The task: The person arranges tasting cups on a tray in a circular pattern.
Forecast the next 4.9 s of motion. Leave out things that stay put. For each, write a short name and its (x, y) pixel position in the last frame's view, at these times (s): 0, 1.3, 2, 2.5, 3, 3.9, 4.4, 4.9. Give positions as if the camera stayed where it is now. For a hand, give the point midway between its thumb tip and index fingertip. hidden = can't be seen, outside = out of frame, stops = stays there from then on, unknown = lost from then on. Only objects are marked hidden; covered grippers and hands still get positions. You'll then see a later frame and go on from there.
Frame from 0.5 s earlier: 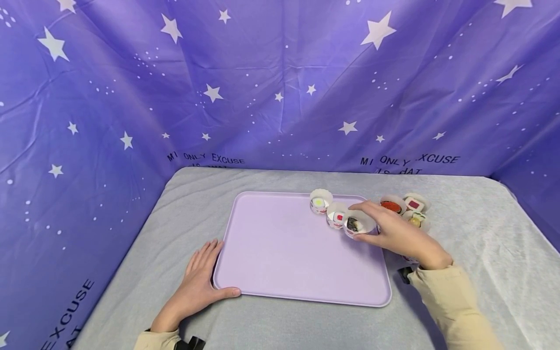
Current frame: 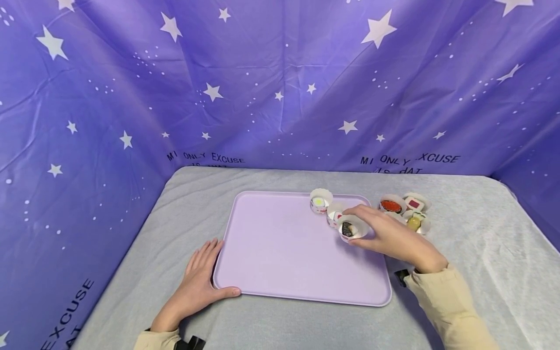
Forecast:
paper cup with dark sushi: (352, 228) (344, 238) stops
right hand: (350, 229) (343, 239) (356, 233) (380, 232) (399, 237) (428, 251) (428, 253) (421, 251)

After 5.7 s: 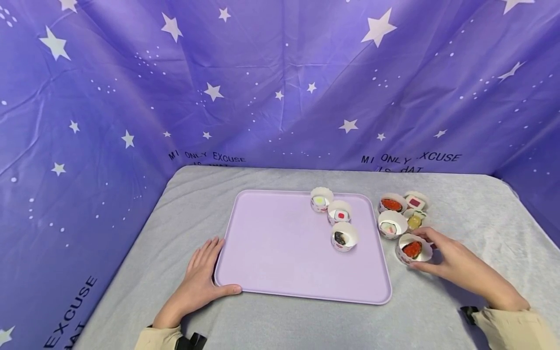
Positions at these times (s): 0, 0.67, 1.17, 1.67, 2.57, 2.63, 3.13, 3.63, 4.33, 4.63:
paper cup with red roe sushi: (414, 249) (415, 248) (407, 243) (392, 235) (354, 232) (351, 232) (337, 234) (328, 237) (324, 239) (321, 242)
right hand: (415, 251) (415, 248) (407, 242) (390, 236) (355, 235) (352, 235) (335, 236) (326, 241) (321, 243) (320, 246)

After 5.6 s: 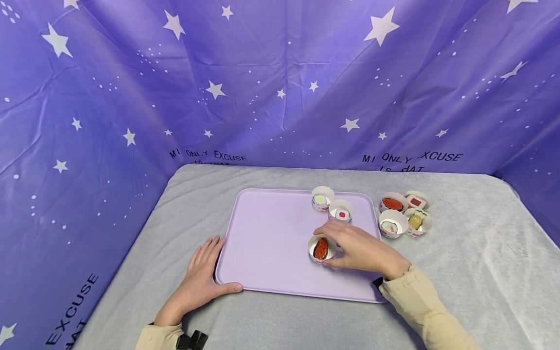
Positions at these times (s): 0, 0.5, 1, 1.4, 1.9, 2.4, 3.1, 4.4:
right hand: (323, 251) (330, 247) (357, 236) (377, 232) (399, 229) (419, 229) (430, 228) (425, 224)

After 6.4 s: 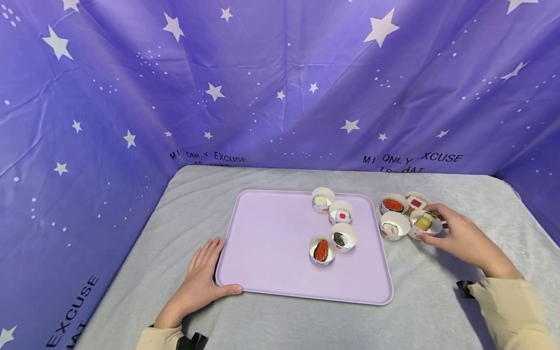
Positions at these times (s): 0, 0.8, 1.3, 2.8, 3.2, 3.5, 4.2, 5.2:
paper cup with yellow sushi: (425, 224) (425, 212) (400, 211) (335, 216) (321, 221) (312, 225) (299, 239) (296, 247)
right hand: (426, 223) (423, 213) (399, 211) (333, 217) (319, 223) (310, 227) (296, 241) (295, 249)

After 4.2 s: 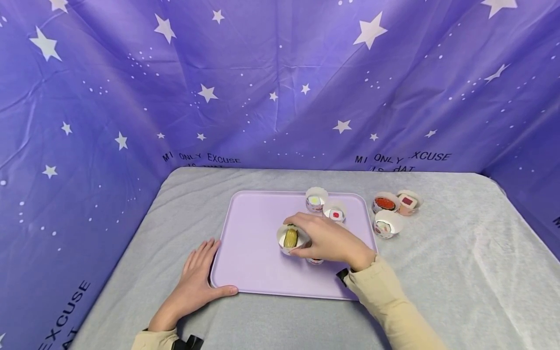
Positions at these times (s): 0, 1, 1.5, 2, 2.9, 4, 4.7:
right hand: (290, 240) (289, 248) (291, 250) (301, 238) (345, 223) (386, 220) (396, 223)

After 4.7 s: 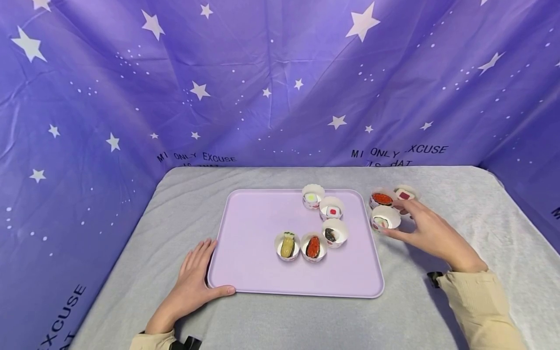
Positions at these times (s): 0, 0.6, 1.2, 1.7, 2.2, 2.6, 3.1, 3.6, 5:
paper cup with white and pink sushi: (385, 219) (385, 219) (383, 220) (384, 220) (386, 217) (380, 212) (364, 209) (346, 207) (298, 210)
right hand: (393, 218) (388, 219) (385, 221) (383, 217) (385, 211) (377, 208) (366, 208) (347, 206) (299, 210)

